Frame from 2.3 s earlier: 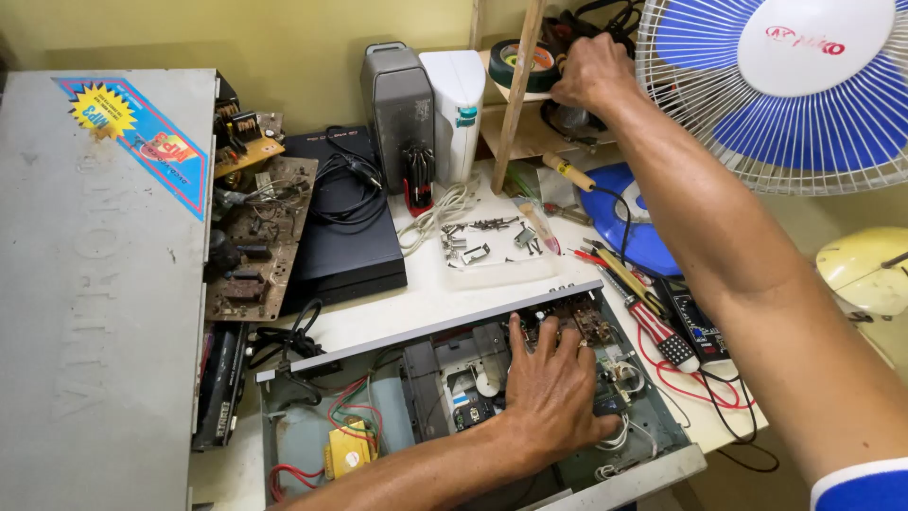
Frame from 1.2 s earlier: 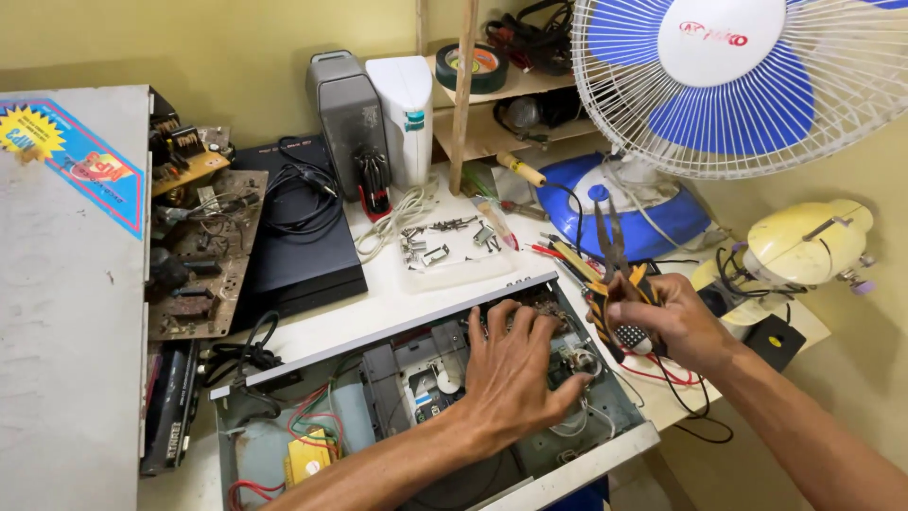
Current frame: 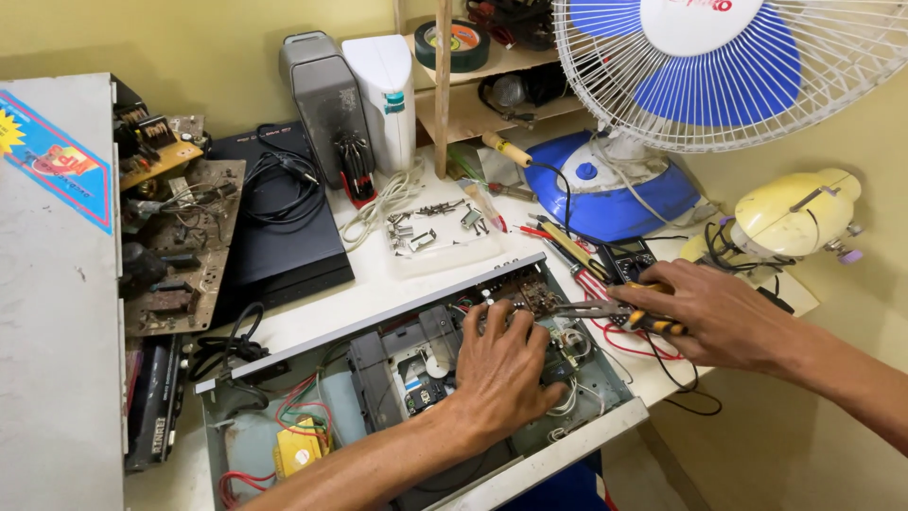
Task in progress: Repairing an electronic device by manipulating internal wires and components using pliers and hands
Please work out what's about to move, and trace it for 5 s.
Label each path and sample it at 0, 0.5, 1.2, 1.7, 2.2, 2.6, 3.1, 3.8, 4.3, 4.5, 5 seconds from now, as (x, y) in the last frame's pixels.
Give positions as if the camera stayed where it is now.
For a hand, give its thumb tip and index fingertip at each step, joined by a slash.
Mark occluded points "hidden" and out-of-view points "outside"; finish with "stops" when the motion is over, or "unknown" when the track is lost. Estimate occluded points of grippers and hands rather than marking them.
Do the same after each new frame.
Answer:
long-nose pliers with yellow-black handles: (627, 312) (641, 296) (641, 343) (649, 362) (650, 355) (645, 345) (653, 354) (666, 366) (678, 397) (680, 396) (671, 407)
left hand: (563, 387)/(535, 339) (560, 389)/(533, 342) (560, 386)/(531, 338) (560, 385)/(533, 340) (555, 385)/(564, 351) (565, 378)/(565, 374) (556, 377)/(569, 357) (564, 369)/(585, 359) (576, 361)/(577, 360) (585, 370)/(585, 354) (585, 373)/(583, 358)
right hand: (667, 326)/(609, 289) (697, 279)/(624, 276) (677, 322)/(617, 326) (687, 369)/(632, 335) (675, 338)/(633, 333) (662, 330)/(629, 325) (673, 343)/(634, 336) (698, 389)/(653, 349) (701, 418)/(665, 378) (704, 417)/(667, 378) (693, 441)/(659, 385)

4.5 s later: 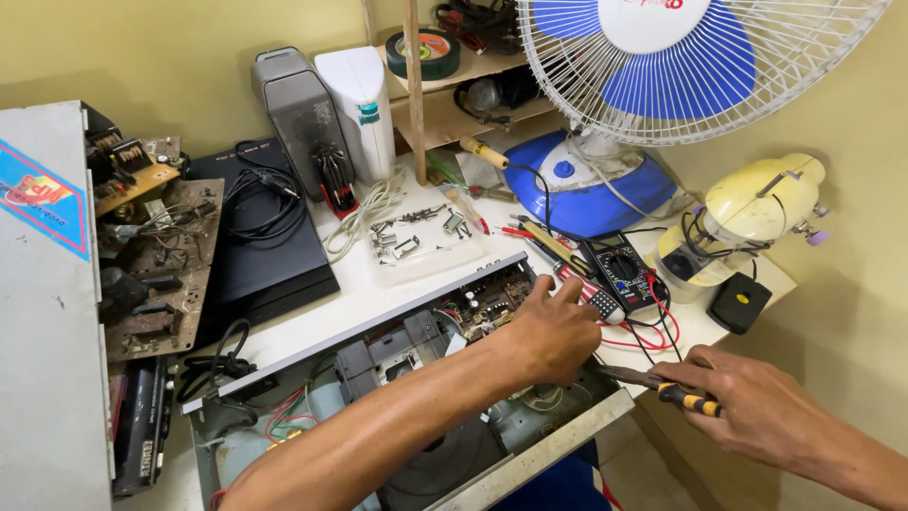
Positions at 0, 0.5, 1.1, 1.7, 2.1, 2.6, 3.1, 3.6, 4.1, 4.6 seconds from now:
long-nose pliers with yellow-black handles: (667, 387) (658, 399) (635, 438) (607, 437) (606, 431) (601, 429) (597, 428) stops
left hand: (571, 368)/(571, 352) (571, 371)/(569, 356) (537, 354)/(560, 350) (542, 396)/(558, 383) (555, 400)/(548, 366) (553, 398)/(548, 369) (549, 396)/(559, 353) (550, 356)/(560, 354) (578, 355)/(573, 347) (585, 388)/(575, 361)
right hand: (691, 407)/(654, 370) (681, 431)/(646, 378) (671, 472)/(621, 456) (629, 460)/(604, 445) (617, 442)/(630, 457) (611, 429)/(602, 451) (603, 416)/(560, 428) (597, 422)/(552, 430) (599, 434)/(577, 444) (598, 437)/(573, 468)

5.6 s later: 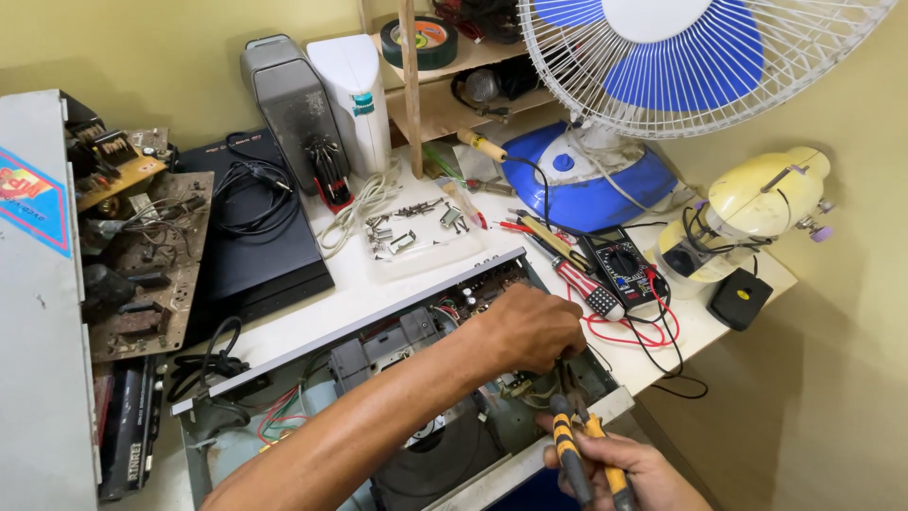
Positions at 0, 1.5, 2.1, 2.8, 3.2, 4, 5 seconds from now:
long-nose pliers with yellow-black handles: (576, 426) (600, 427) (617, 426) (672, 416) (660, 349) (624, 332) (620, 334)
left hand: (557, 346)/(563, 358) (538, 365)/(545, 332) (551, 382)/(545, 329) (545, 378)/(539, 338) (546, 378)/(538, 339) (544, 377)/(537, 346) (537, 365)/(533, 351)
right hand: (579, 436)/(545, 421) (605, 417)/(573, 417) (617, 415)/(616, 447) (684, 440)/(657, 400) (682, 373)/(646, 340) (671, 306)/(607, 311) (646, 298)/(604, 310)

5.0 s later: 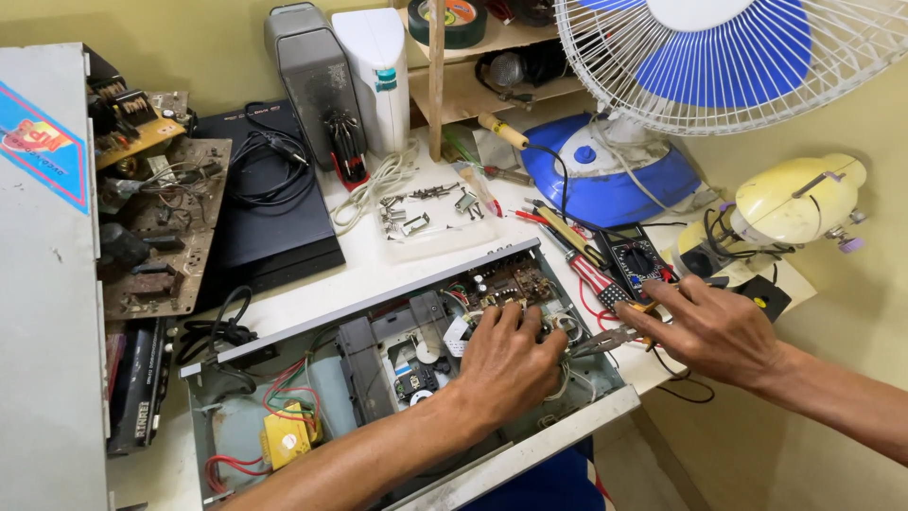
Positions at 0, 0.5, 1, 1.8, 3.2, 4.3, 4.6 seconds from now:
right hand: (665, 296)/(620, 305) (649, 296)/(613, 303) (642, 301)/(614, 304) (622, 297)/(618, 303) (633, 300)/(627, 307) (638, 317)/(625, 309) (666, 345)/(641, 326)

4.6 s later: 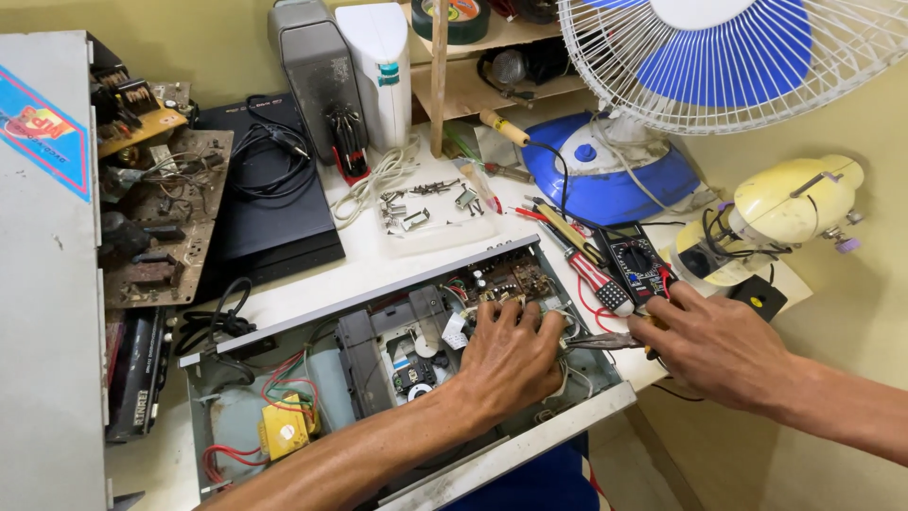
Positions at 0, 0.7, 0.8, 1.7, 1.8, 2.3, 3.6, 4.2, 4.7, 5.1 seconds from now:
long-nose pliers with yellow-black handles: (640, 341) (638, 311) (638, 306) (615, 297) (614, 300) (613, 304) (573, 256) stops
left hand: (547, 360)/(544, 331) (551, 358)/(541, 332) (551, 364)/(540, 331) (545, 371)/(551, 331) (541, 373)/(562, 334) (532, 379)/(562, 343) (550, 372)/(560, 350) (548, 372)/(558, 350) (549, 370)/(560, 347) (534, 369)/(549, 339)
right hand: (664, 343)/(639, 324) (681, 323)/(647, 302) (683, 314)/(643, 292) (644, 293)/(616, 274) (645, 294)/(619, 278) (653, 298)/(616, 281) (577, 239)/(562, 246) (561, 236)/(556, 243) (556, 239)/(560, 244) (562, 244)/(568, 247)

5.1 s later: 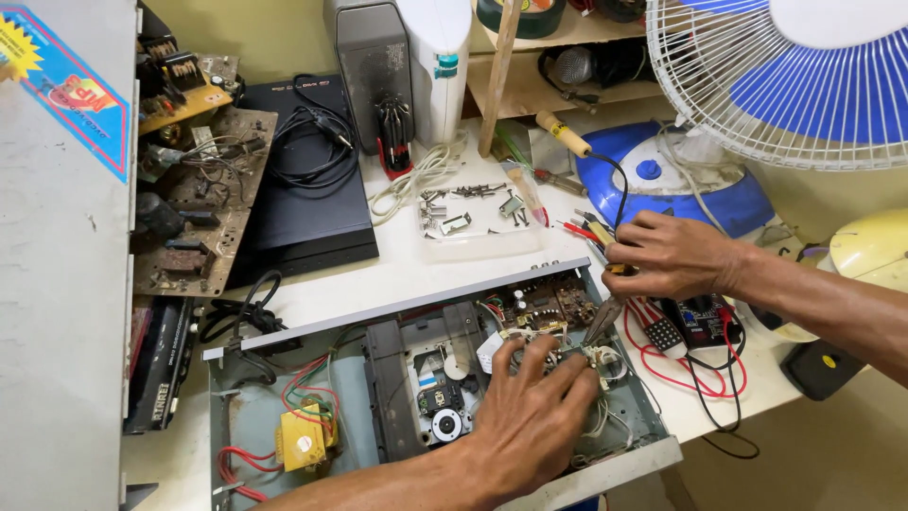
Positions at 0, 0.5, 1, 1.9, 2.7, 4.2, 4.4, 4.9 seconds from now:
long-nose pliers with yellow-black handles: (619, 291) (621, 292) (622, 292) (625, 293) (638, 285) (694, 410) (693, 416) (698, 417)
left hand: (567, 409)/(587, 378) (597, 412)/(569, 334) (596, 411)/(565, 351) stops
right hand: (613, 273)/(619, 277) (619, 270)/(621, 278) (623, 271)/(622, 280) (627, 277)/(622, 279) (670, 257)/(640, 264) (737, 427)/(690, 374) (726, 435)/(692, 385) (728, 444)/(693, 390)

